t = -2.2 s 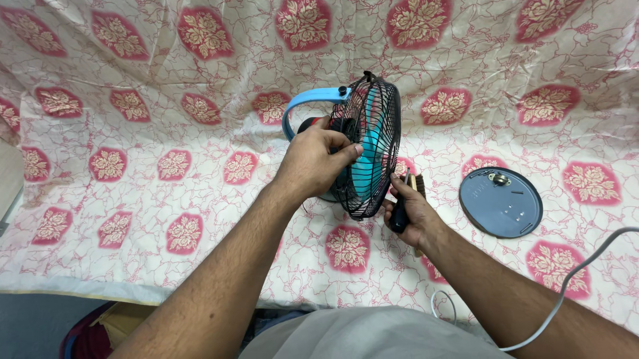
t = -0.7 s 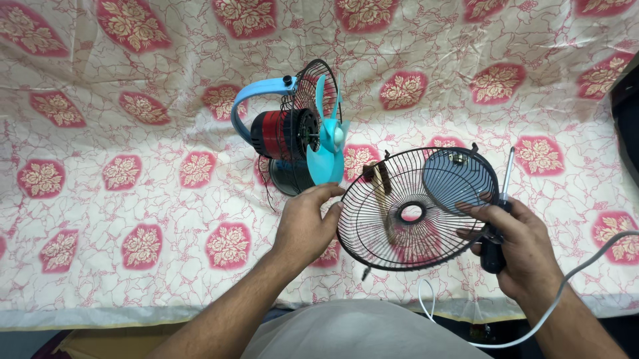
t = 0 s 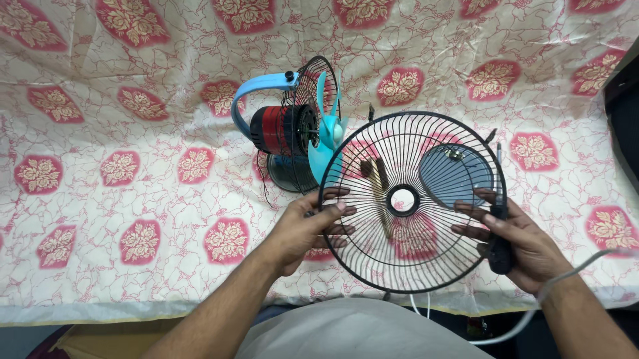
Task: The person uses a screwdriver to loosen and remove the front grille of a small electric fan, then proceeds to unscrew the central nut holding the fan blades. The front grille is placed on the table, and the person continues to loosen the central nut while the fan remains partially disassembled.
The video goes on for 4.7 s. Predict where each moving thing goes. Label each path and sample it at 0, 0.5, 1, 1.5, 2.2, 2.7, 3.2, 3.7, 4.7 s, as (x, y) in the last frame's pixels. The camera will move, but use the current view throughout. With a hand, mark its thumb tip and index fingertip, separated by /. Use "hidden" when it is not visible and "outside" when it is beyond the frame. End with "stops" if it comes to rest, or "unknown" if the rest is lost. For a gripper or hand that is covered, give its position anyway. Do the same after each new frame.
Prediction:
black wire fan grille: (409, 201) (283, 221) (152, 211) (110, 189) (121, 179) stops
black-handled screwdriver: (499, 211) (400, 222) (338, 249) (333, 259) (349, 248) (383, 202) (388, 190) (382, 131) (340, 137)
small fan with turquoise blades: (297, 132) (297, 132) (297, 132) (297, 132) (297, 132) (283, 129) (283, 122) (286, 129) (288, 146)
left hand: (342, 205)/(346, 200) (221, 236)/(235, 220) (143, 248)/(156, 241) (119, 209)/(150, 209) (230, 244)/(225, 241) (299, 149)/(268, 131) (287, 132)/(261, 126) (281, 113)/(258, 92) (269, 112)/(256, 69)
right hand: (491, 218)/(478, 193) (395, 226)/(380, 213) (326, 256)/(330, 252) (323, 269)/(331, 252) (342, 258)/(342, 253) (367, 202)/(367, 201) (375, 195)/(373, 189) (385, 154)/(381, 125) (353, 161)/(348, 140)

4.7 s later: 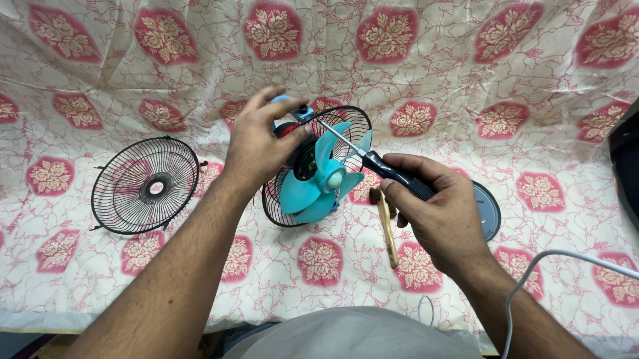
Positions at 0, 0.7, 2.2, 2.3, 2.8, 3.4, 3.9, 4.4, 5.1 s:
black-handled screwdriver: (373, 162) (369, 164) (370, 166) (369, 166) (368, 165) (366, 166) (365, 167) stops
right hand: (385, 185)/(381, 165) (381, 186)/(378, 166) (398, 173)/(376, 177) (398, 173)/(376, 177) (397, 172)/(376, 177) (397, 175)/(375, 179) (394, 175)/(372, 180) (401, 169)/(366, 175) (396, 174)/(370, 181)

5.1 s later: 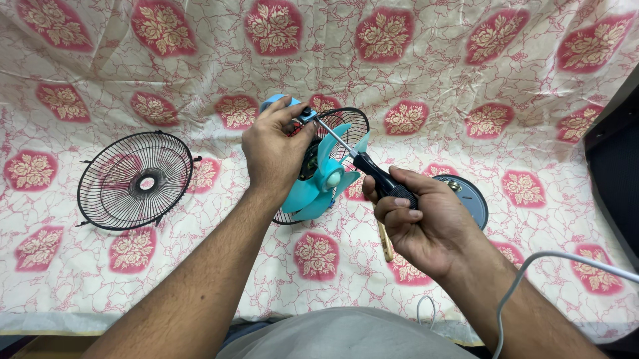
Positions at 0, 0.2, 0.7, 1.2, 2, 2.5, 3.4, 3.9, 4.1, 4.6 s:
black-handled screwdriver: (361, 162) (363, 162) (367, 163) (370, 159) stops
right hand: (397, 170)/(371, 177) (393, 169)/(380, 171) (399, 175)/(376, 166) (380, 186)/(383, 164) (381, 183)/(379, 164) (395, 169)/(392, 149) (380, 181)/(380, 165) (396, 165)/(385, 160) (389, 171)/(384, 161) (396, 164)/(390, 156)

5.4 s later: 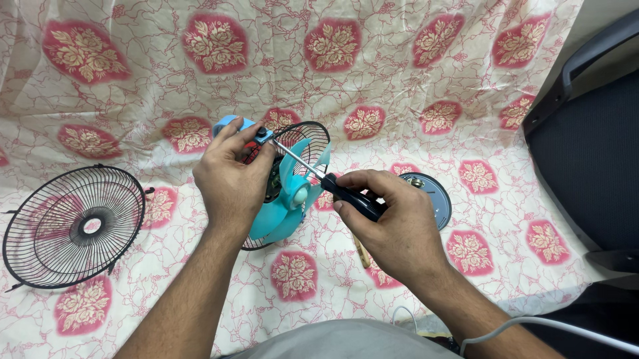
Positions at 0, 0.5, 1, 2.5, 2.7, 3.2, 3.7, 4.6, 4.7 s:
right hand: (340, 205)/(342, 182) (351, 189)/(341, 182) (352, 188)/(339, 184) (355, 186)/(338, 186) (354, 186)/(338, 186) stops

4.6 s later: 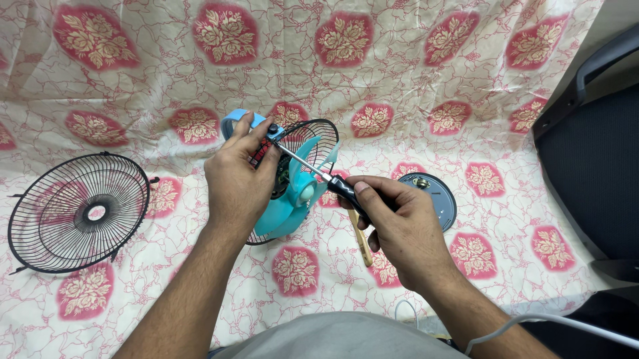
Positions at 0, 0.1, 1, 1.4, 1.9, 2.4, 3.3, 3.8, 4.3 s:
right hand: (359, 189)/(344, 184) (358, 188)/(344, 185) (364, 189)/(344, 192) (364, 190)/(343, 193) (363, 188)/(344, 201) (349, 191)/(339, 204) (367, 185)/(357, 183) (350, 202)/(347, 185) (360, 191)/(344, 193)

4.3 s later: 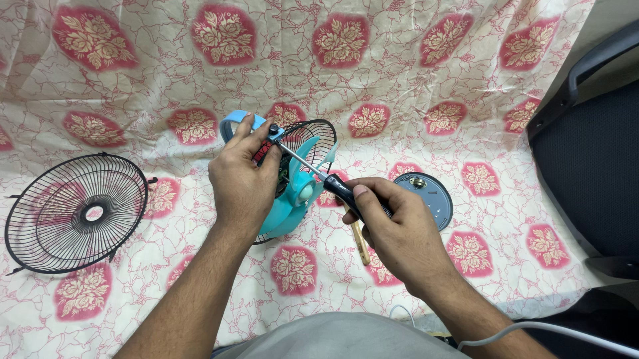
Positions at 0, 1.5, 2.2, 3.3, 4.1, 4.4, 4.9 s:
right hand: (360, 191)/(344, 193) (362, 191)/(352, 185) (365, 190)/(351, 188) (356, 197)/(356, 181) (368, 185)/(350, 194) (349, 204)/(353, 181) (355, 202)/(358, 180)

